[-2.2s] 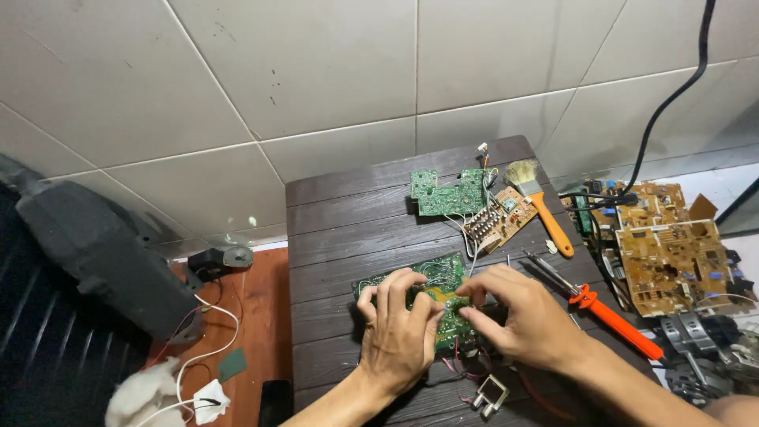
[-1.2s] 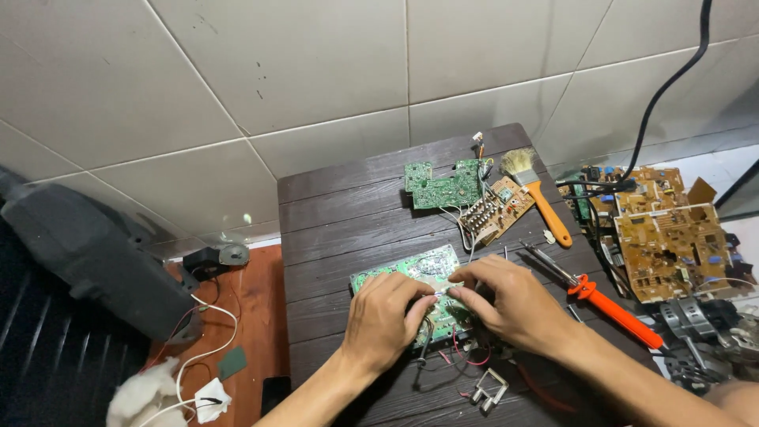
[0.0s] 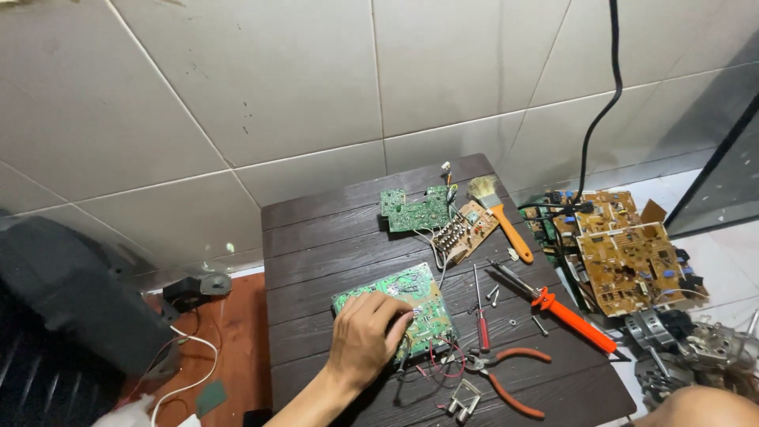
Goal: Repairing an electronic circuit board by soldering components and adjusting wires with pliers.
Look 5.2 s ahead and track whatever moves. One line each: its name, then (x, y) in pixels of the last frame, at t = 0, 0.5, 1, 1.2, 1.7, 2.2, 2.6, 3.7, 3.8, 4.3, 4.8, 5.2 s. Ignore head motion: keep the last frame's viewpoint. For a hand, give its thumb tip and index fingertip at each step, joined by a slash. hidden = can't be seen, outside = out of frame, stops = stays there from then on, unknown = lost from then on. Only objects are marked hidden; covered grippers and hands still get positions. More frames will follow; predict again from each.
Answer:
orange-handled soldering iron: (555, 307) (555, 307) (555, 307) (555, 307) (555, 307) (555, 307) (563, 308) (536, 278) (533, 279) (557, 261) (546, 289) (527, 297)
left hand: (412, 318)/(407, 310) (411, 317)/(406, 310) (412, 317)/(406, 310) (409, 318)/(401, 320) (409, 308)/(406, 309) (403, 303)/(398, 306) (411, 304)/(404, 304) (432, 308)/(426, 308) stops

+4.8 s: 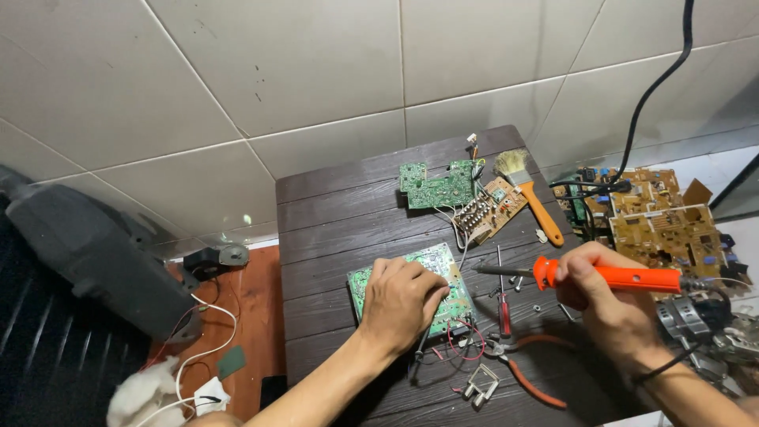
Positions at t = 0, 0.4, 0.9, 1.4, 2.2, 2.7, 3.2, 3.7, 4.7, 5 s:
orange-handled soldering iron: (581, 276) (557, 283) (545, 298) (539, 307) stops
right hand: (574, 258)/(562, 279) (547, 268)/(546, 300) (533, 289)/(536, 315) (522, 301)/(525, 319) (527, 302)/(528, 320) (525, 304)/(526, 319) (521, 307)/(516, 318) (523, 305)/(524, 321) (523, 305)/(523, 319) (528, 302)/(529, 317)

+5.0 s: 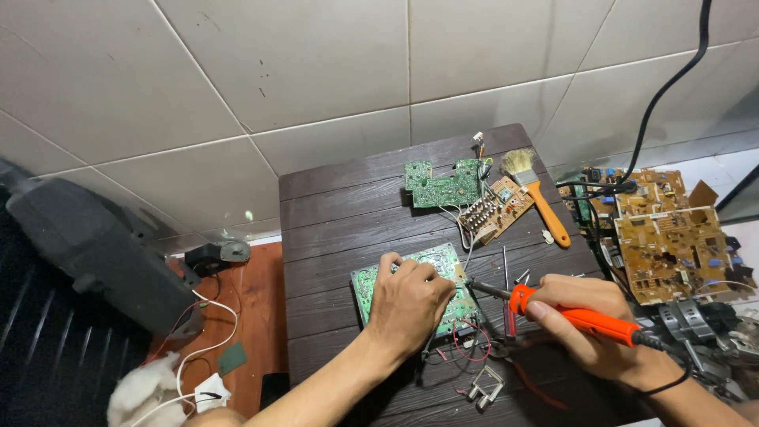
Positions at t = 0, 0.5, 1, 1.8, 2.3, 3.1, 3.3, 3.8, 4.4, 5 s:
orange-handled soldering iron: (553, 311) (602, 264) (659, 256) (617, 304) (602, 306) stops
left hand: (458, 288)/(446, 295) (458, 288)/(448, 294) (457, 291)/(449, 291) (390, 350)/(406, 263) (394, 362)/(405, 259) (404, 333)/(411, 306) (403, 311)/(420, 324) (412, 318)/(420, 334) (410, 317)/(416, 329) (387, 306)/(403, 311)
right hand: (536, 305)/(536, 320) (588, 275)/(579, 266) (688, 268)/(650, 246) (611, 320)/(640, 299) (599, 326)/(623, 301) (589, 325)/(618, 297) (588, 322)/(623, 295) (587, 317)/(628, 291) (566, 289)/(620, 276) (454, 341)/(445, 325)

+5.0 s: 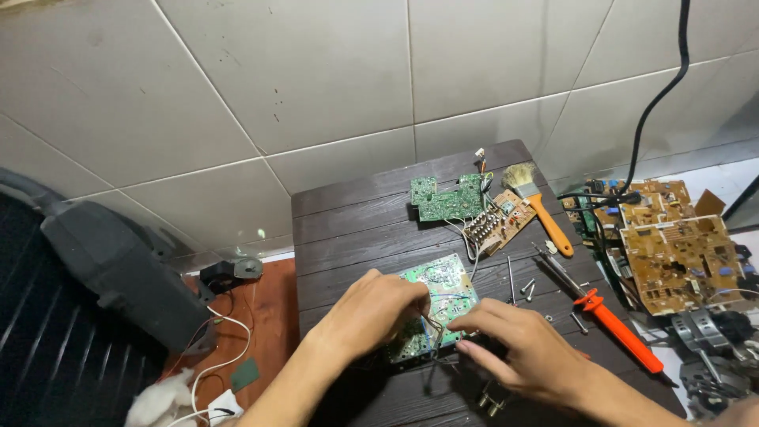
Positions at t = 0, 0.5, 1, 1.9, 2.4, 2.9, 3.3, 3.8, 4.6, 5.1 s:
orange-handled cutting pliers: (530, 366) (530, 366) (530, 366) (530, 366) (530, 366) (527, 370) (545, 354) (492, 306) stops
left hand: (396, 313)/(411, 317) (426, 295)/(426, 292) (446, 310)/(446, 295) (469, 305)/(470, 302) (452, 289)/(453, 290) (457, 285)/(460, 284) (451, 280)/(453, 283) (458, 281)/(460, 282) stops
right hand: (461, 346)/(452, 330) (447, 337)/(456, 309) (477, 312)/(479, 299) (482, 305)/(481, 301) (519, 335)/(534, 324) (547, 410)/(544, 350) (560, 373)/(566, 351) (487, 328)/(499, 308) (489, 321)/(479, 303) (489, 313)/(478, 303)

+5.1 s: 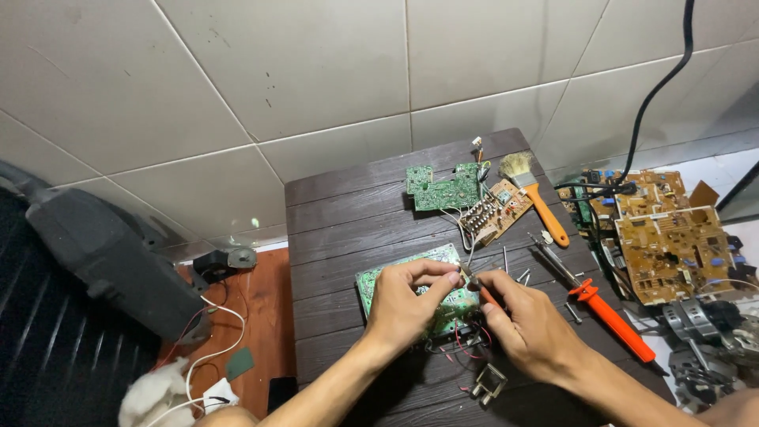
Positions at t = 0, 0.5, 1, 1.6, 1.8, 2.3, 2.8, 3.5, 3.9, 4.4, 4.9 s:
orange-handled cutting pliers: (486, 295) (486, 295) (487, 290) (487, 295) (487, 294) (482, 291) (486, 287) (481, 282) stops
right hand: (484, 304)/(473, 294) (487, 307)/(474, 298) (487, 301)/(479, 301) (491, 307)/(490, 298) (494, 311)/(493, 302) (483, 301)/(477, 297) (480, 296)/(476, 293) (479, 293)/(483, 299) (476, 287)/(488, 302) (478, 283)/(500, 310) (478, 285)/(480, 307)

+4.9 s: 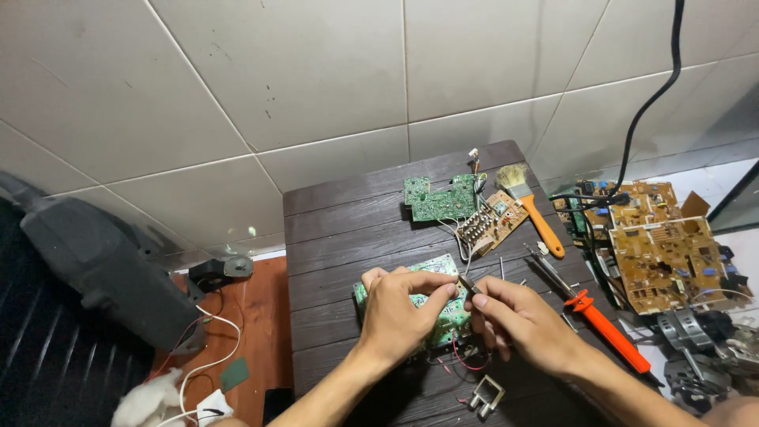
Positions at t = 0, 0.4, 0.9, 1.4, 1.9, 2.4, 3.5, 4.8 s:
orange-handled cutting pliers: (474, 292) (473, 293) (475, 291) (475, 282) (476, 288) (478, 288) (512, 296) (516, 351)
left hand: (456, 287)/(459, 283) (457, 289)/(458, 288) (452, 286)/(454, 286) (451, 277)/(456, 284) (452, 284)/(457, 290) (458, 284)/(461, 289) (449, 274)/(453, 285) (452, 306)/(453, 305)
right hand: (474, 297)/(476, 318) (471, 298)/(484, 321) (471, 298)/(488, 310) (476, 292)/(493, 293) (474, 297)/(480, 304) (474, 294)/(469, 299) (494, 302)/(503, 300) (503, 367)/(531, 343)

